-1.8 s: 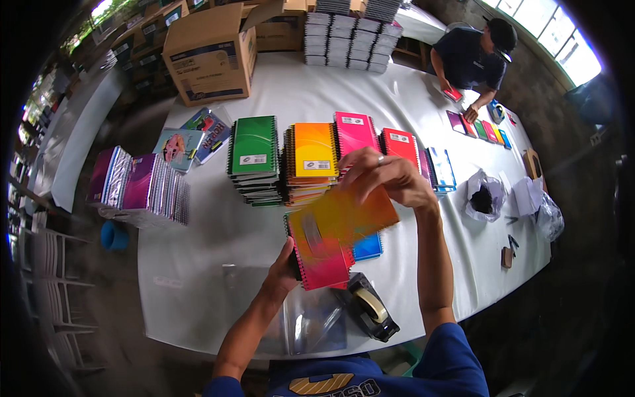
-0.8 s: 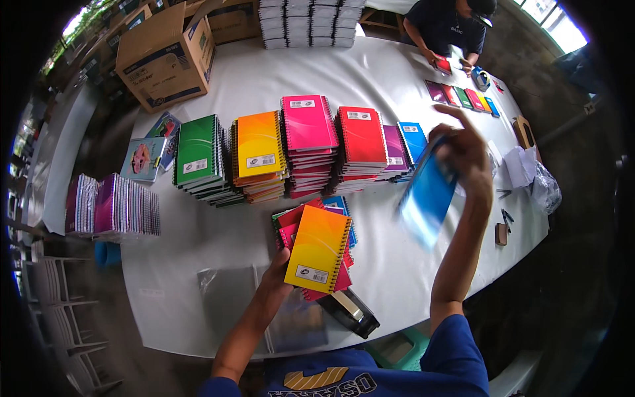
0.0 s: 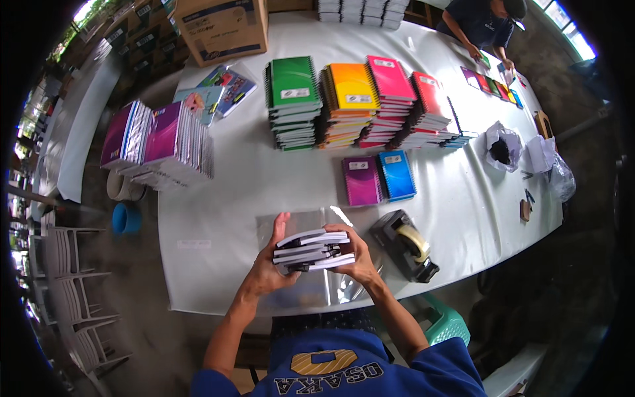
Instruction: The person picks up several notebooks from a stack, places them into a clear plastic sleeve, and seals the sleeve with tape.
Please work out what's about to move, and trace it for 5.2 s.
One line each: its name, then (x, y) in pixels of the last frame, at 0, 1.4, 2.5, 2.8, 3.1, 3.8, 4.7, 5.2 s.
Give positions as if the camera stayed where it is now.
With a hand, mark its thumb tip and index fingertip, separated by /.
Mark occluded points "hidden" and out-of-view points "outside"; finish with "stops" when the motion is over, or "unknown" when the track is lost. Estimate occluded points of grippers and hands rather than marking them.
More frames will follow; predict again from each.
bundle of assorted spiral notebooks: (314, 251) (300, 257) (301, 261) (296, 260) (296, 257) (300, 257) (299, 256) (294, 262)
yellow spiral notebook: hidden hidden hidden hidden (311, 249) (354, 93) stops
blue spiral notebook: hidden hidden hidden (295, 257) (288, 255) (267, 253) (299, 256) (296, 272)
left hand: (303, 273)/(284, 213) (301, 277)/(271, 236) (289, 274)/(279, 245) (284, 261)/(278, 247) (276, 255)/(272, 243) (251, 253)/(257, 243) (299, 259)/(271, 233) (291, 272)/(264, 233)
right hand: (328, 269)/(326, 227) (300, 283)/(310, 236) (303, 279)/(307, 242) (299, 260)/(311, 240) (320, 250)/(326, 251) (372, 90)/(384, 83) (303, 250)/(318, 235) (295, 265)/(308, 238)

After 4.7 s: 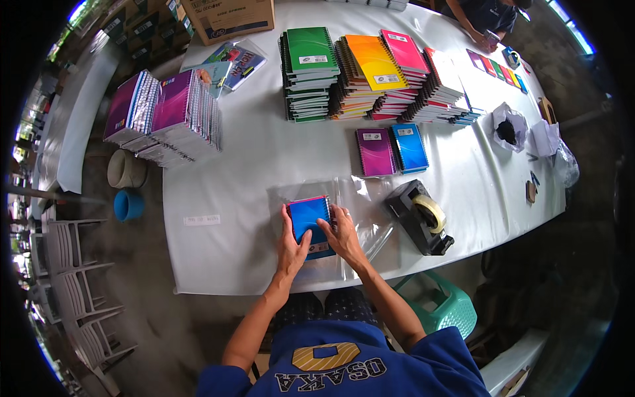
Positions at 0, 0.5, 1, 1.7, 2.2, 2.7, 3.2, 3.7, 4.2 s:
bundle of assorted spiral notebooks: (312, 227) (307, 233) (320, 250) (323, 250) (321, 247) (330, 233) (336, 228) stops
blue spiral notebook: (312, 227) (309, 243) hidden hidden hidden (330, 243) (337, 226) stops
clear plastic sleeve: (323, 228) (323, 228) (323, 228) (323, 228) (323, 228) (323, 228) (323, 228) (323, 228) (336, 227)
left hand: (312, 230)/(282, 204) (304, 244)/(274, 205) (307, 270)/(292, 229) (310, 258)/(299, 227) (305, 254)/(296, 225) (315, 246)/(303, 216) (327, 227)/(311, 212) (325, 226)/(309, 210) (309, 231)/(301, 212)
right hand: (316, 220)/(331, 205) (309, 235)/(321, 207) (322, 276)/(330, 227) (322, 263)/(328, 228) (332, 258)/(328, 227) (333, 249)/(339, 211) (340, 229)/(352, 213) (356, 233)/(364, 219) (385, 244)/(403, 239)

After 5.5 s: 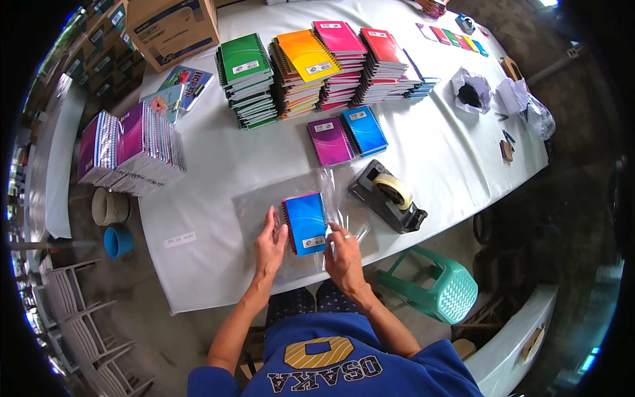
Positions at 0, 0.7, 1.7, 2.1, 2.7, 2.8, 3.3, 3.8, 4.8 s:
blue spiral notebook: (307, 223) (306, 221) (299, 226) (298, 227) (296, 228) (296, 229) (295, 225) (296, 226) (294, 222)
clear plastic sleeve: (308, 223) (304, 225) (304, 225) (304, 225) (304, 225) (303, 226) (302, 226) (295, 229) (289, 226)
left hand: (285, 227)/(272, 208) (296, 217)/(283, 208) (294, 231)/(271, 216) (292, 233)/(270, 218) (291, 236)/(268, 215) (290, 235)/(266, 214) (291, 223)/(267, 213) (287, 224)/(267, 215) (297, 274)/(294, 257)
right hand: (328, 246)/(329, 240) (297, 255)/(293, 237) (310, 228)/(314, 207) (339, 228)/(358, 208) (340, 235)/(342, 225) (327, 238)/(326, 230) (313, 246)/(306, 237) (335, 241)/(321, 232) (287, 247)/(293, 243)

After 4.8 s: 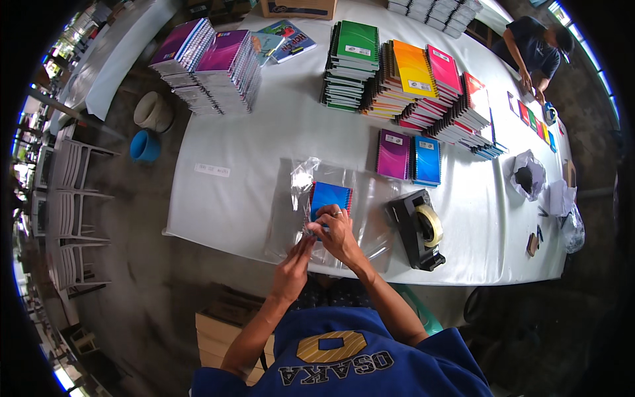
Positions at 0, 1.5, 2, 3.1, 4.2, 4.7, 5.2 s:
clear plastic sleeve: (322, 209) (326, 214) (329, 216) (320, 218) (330, 220) (330, 216) (333, 214)
left hand: (306, 256)/(313, 239) (322, 209)/(342, 207) (327, 206)/(350, 201) (312, 204)/(365, 174) (322, 205)/(369, 174) (318, 195)/(309, 183) (317, 229)/(320, 178)
right hand: (311, 227)/(318, 225) (345, 244)/(325, 222) (345, 246)/(323, 223) (430, 271)/(431, 274) (329, 221)/(355, 222) (329, 215)/(351, 206) (326, 233)/(356, 200)

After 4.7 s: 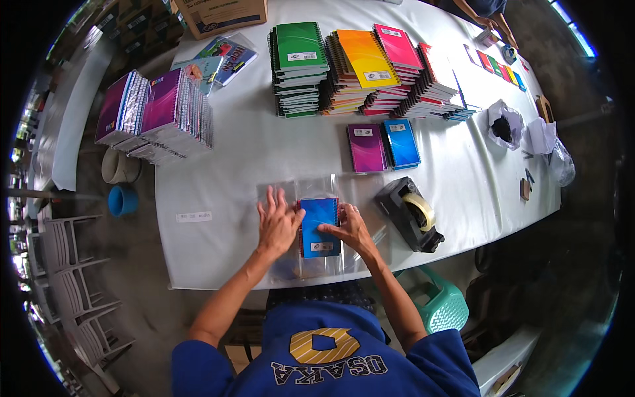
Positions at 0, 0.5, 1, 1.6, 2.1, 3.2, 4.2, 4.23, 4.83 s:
bundle of assorted spiral notebooks: (319, 228) (322, 230) (319, 218) (318, 213) (320, 216) (313, 216) (320, 219) stops
clear plastic sleeve: (319, 227) (322, 229) (319, 222) (318, 215) (320, 216) (313, 216) (319, 221) stops
left hand: (301, 211)/(288, 201) (311, 248)/(298, 199) (301, 238)/(297, 216) (309, 229)/(316, 213) (314, 212)/(318, 194) (289, 236)/(319, 208) (298, 235)/(323, 210) (299, 235)/(323, 210) (315, 218)/(321, 186)
right hand: (319, 228)/(337, 209) (321, 249)/(340, 207) (334, 243)/(340, 216) (326, 227)/(329, 217) (326, 216)/(328, 203) (433, 239)/(429, 238) (314, 236)/(314, 244) (315, 236)/(315, 244) (336, 239)/(342, 242)

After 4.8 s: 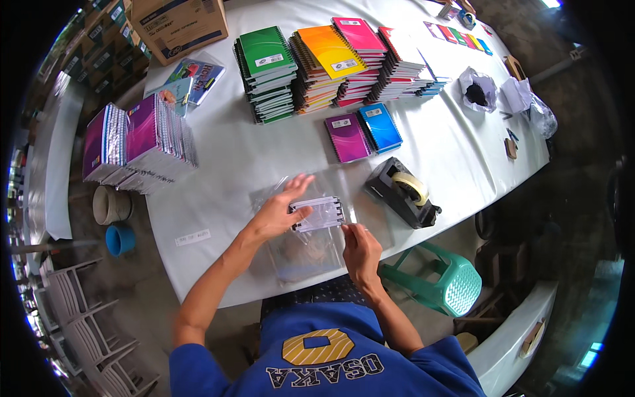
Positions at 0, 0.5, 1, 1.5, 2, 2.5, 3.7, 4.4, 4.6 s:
bundle of assorted spiral notebooks: (316, 214) (318, 219) (300, 209) (310, 214) stops
clear plastic sleeve: (316, 216) (318, 219) (295, 208) (309, 213) stops
left hand: (312, 215)/(313, 183) (279, 204)/(275, 183) (293, 249)/(253, 199) (295, 221)/(261, 181) (280, 224)/(257, 192) (290, 240)/(284, 219) (298, 239)/(304, 217) (303, 224)/(308, 207) (310, 212)/(301, 174)
right hand: (337, 231)/(343, 233) (305, 236)/(306, 212) (326, 221)/(304, 183) (345, 219)/(329, 204) (357, 214)/(354, 201) (335, 231)/(329, 206) (336, 232)/(329, 209) (318, 217)/(320, 208) (318, 211)/(325, 196)

